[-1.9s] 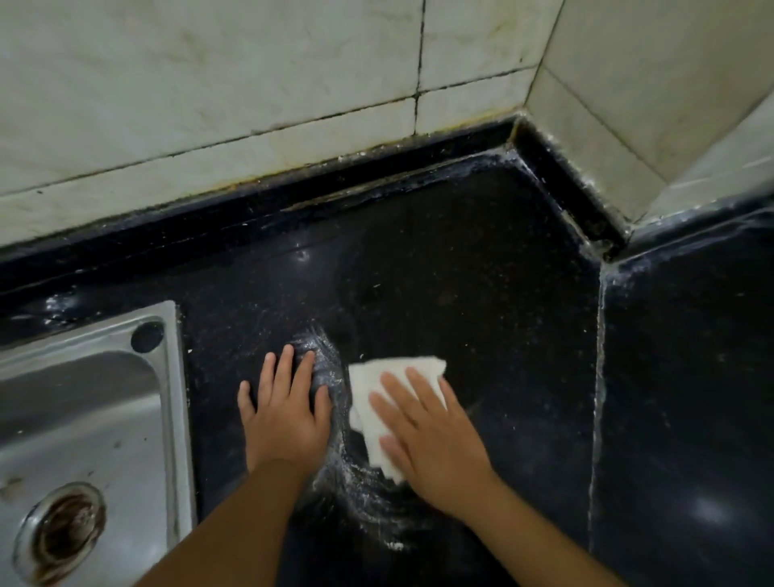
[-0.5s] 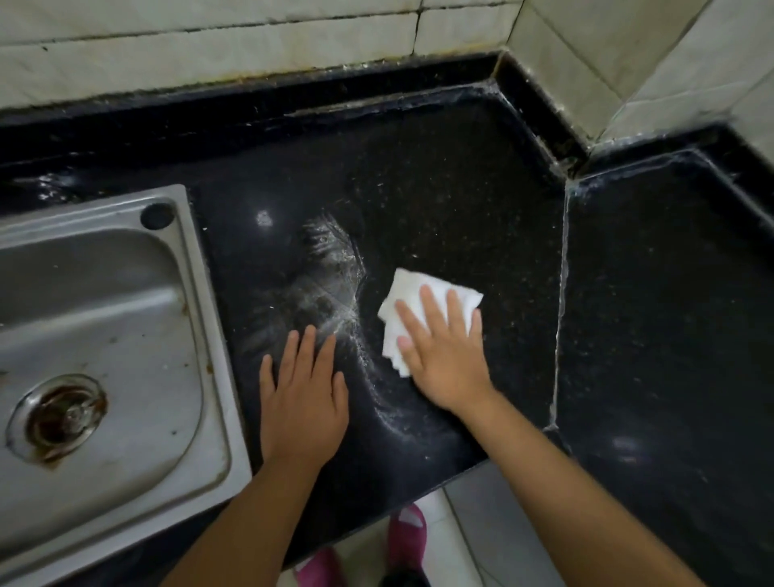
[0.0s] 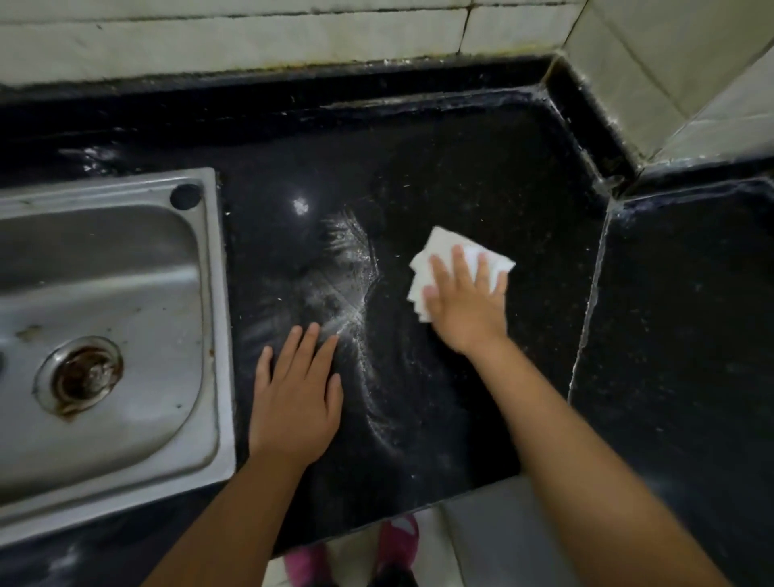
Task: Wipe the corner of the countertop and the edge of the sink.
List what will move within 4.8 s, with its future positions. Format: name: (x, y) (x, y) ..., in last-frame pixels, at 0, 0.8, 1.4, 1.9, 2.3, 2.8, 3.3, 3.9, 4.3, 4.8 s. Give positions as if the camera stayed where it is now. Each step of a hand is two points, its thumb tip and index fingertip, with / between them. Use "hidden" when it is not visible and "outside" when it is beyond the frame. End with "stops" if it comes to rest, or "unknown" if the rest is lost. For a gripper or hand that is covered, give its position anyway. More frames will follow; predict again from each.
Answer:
white wiping cloth: (457, 271) (444, 391) (441, 397) (471, 443) (623, 288) (362, 243) (462, 304) (368, 443) (394, 382) (447, 544)
left hand: (331, 374)/(322, 348) (332, 370)/(321, 345) (331, 373)/(321, 350) (338, 362)/(331, 326) (336, 368)/(328, 338) (331, 371)/(315, 341) (255, 347)/(242, 325) (274, 266)/(271, 231) (316, 310)/(322, 272) (252, 425)/(250, 383)
right hand: (428, 281)/(436, 247) (439, 397)/(426, 381) (434, 408)/(423, 384) (473, 459)/(460, 434) (610, 291)/(620, 275) (353, 260)/(341, 226) (441, 310)/(438, 296) (360, 451)/(341, 425) (376, 379)/(379, 380) outside/(427, 510)

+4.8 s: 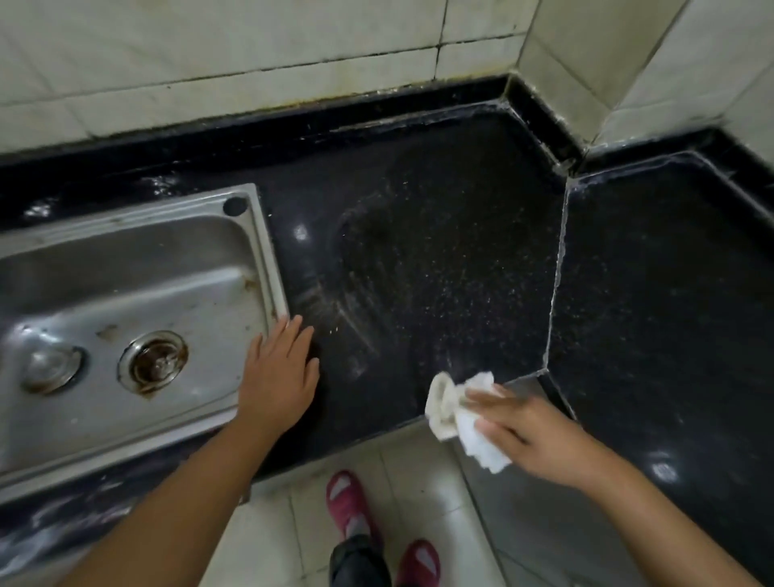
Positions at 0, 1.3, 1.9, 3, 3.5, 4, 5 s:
white wiping cloth: (467, 416) (528, 447) (463, 336) (492, 318) (439, 282) (452, 306) (463, 264)
left hand: (314, 354)/(305, 332) (306, 410)/(291, 366) (331, 396)/(312, 364) (337, 361)/(324, 378) (298, 308)/(287, 277) (303, 288)/(290, 267) (277, 270)/(261, 251)
right hand: (469, 425)/(449, 395) (510, 458)/(501, 457) (511, 305)/(497, 277) (524, 311)/(538, 283) (406, 284)/(409, 264) (415, 298)/(436, 282) (438, 251)/(454, 230)

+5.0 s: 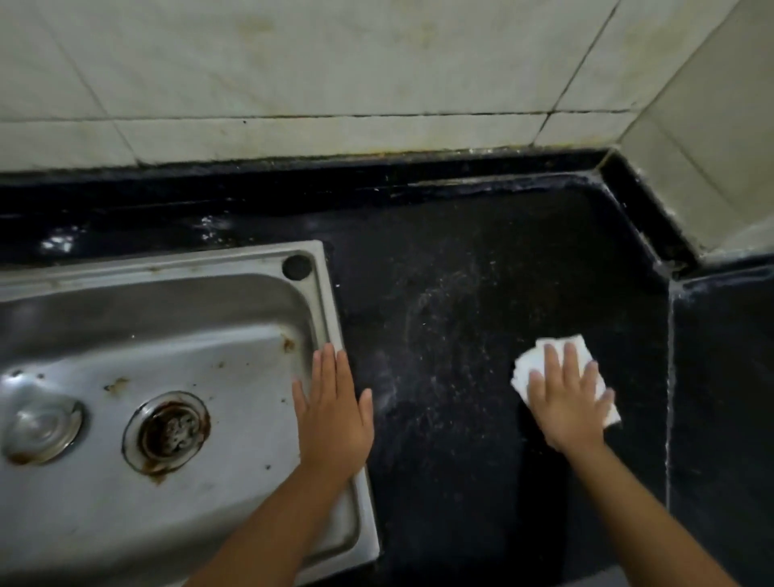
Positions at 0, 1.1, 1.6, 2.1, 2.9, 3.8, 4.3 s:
white wiping cloth: (560, 379) (427, 237) (551, 280) (369, 287) (503, 317) (491, 243) (398, 410)
left hand: (364, 386)/(332, 338) (331, 307)/(305, 286) (339, 305)/(318, 278) (338, 306)/(320, 278) (348, 303)/(318, 279) (356, 318)/(328, 290) (280, 560)/(245, 516)
right hand: (538, 363)/(553, 336) (404, 242)/(402, 218) (529, 275)/(522, 259) (355, 297)/(339, 279) (483, 322)/(463, 304) (470, 244)/(470, 219) (387, 444)/(376, 416)

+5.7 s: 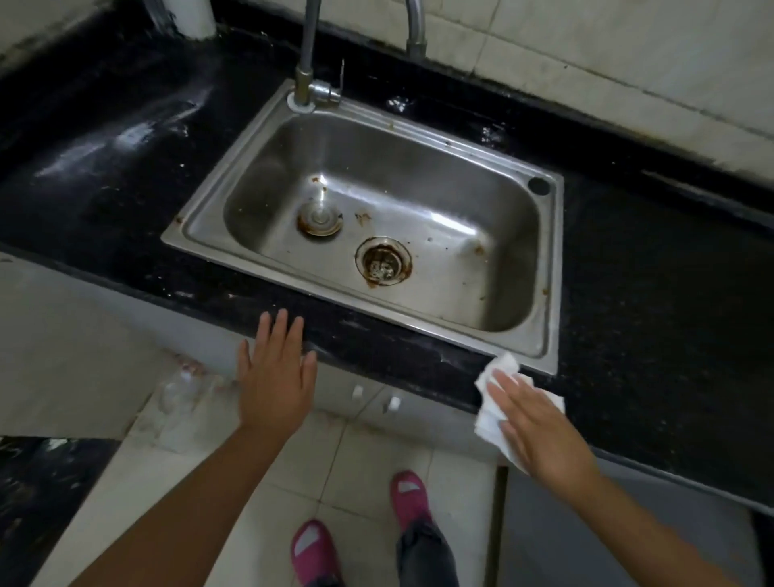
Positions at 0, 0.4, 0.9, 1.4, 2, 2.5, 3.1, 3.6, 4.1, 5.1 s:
white wiping cloth: (510, 407) (459, 378) (482, 381) (401, 358) (369, 345) (242, 300) (200, 289) (303, 321) (133, 262) (165, 180)
left hand: (311, 350)/(296, 331) (358, 355)/(331, 335) (355, 345)/(326, 316) (346, 347)/(323, 318) (270, 375)/(235, 344) (131, 280)/(116, 256) (149, 271)/(139, 243) (117, 276)/(103, 248) (19, 255)/outside outside/(18, 227)
right hand: (497, 408)/(481, 368) (451, 384)/(425, 350) (472, 391)/(448, 350) (406, 383)/(382, 351) (359, 357)/(345, 333) (233, 320)/(228, 294) (191, 311)/(184, 276) (285, 328)/(287, 311) (118, 284)/(122, 260) (131, 162)/(183, 175)

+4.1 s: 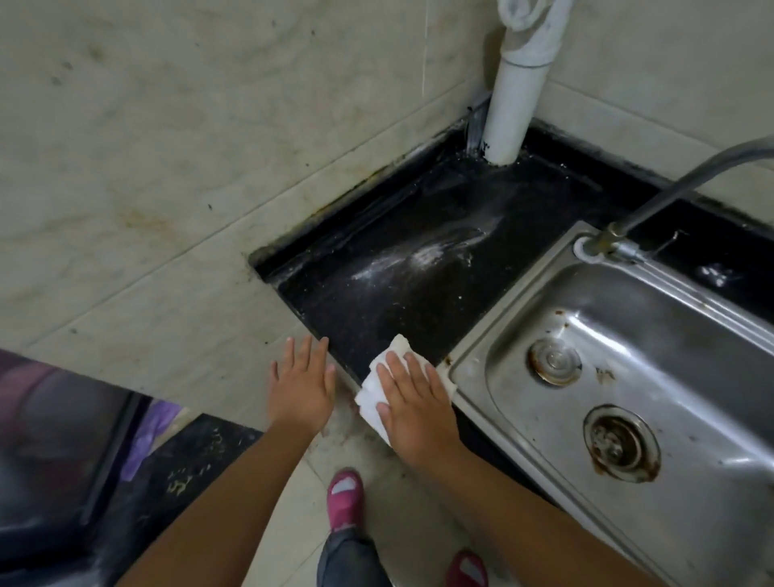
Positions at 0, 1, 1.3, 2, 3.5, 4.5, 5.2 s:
white wiping cloth: (397, 386) (442, 311) (406, 255) (375, 260) (430, 296) (499, 220) (494, 213)
left hand: (329, 358)/(320, 327) (321, 301)/(322, 308) (318, 302)/(319, 300) (317, 314)/(309, 308) (366, 272)/(360, 246) (379, 272)/(368, 250) (378, 276)/(369, 250)
right hand: (383, 409)/(386, 376) (426, 294)/(452, 301) (388, 252)/(403, 230) (357, 257)/(367, 231) (414, 286)/(421, 291) (480, 214)/(495, 200) (480, 211)/(487, 192)

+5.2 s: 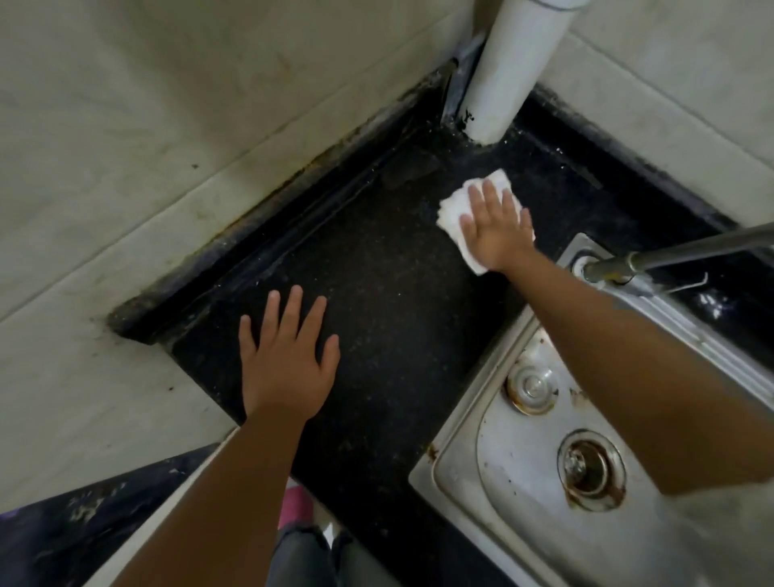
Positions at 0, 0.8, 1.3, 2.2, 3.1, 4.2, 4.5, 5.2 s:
white wiping cloth: (480, 218) (481, 193) (462, 216) (549, 203) (510, 280) outside outside outside
left hand: (330, 326)/(314, 282) (336, 332)/(315, 282) (338, 335)/(314, 285) (410, 300)/(391, 288) (422, 286)/(417, 254) (676, 436)/(661, 388) (661, 447)/(611, 384) (726, 449)/(718, 398)
right hand: (463, 215)/(470, 185) (463, 185)/(475, 159) (442, 212)/(446, 185) (542, 193)/(568, 180) (497, 294)/(507, 285) outside outside outside

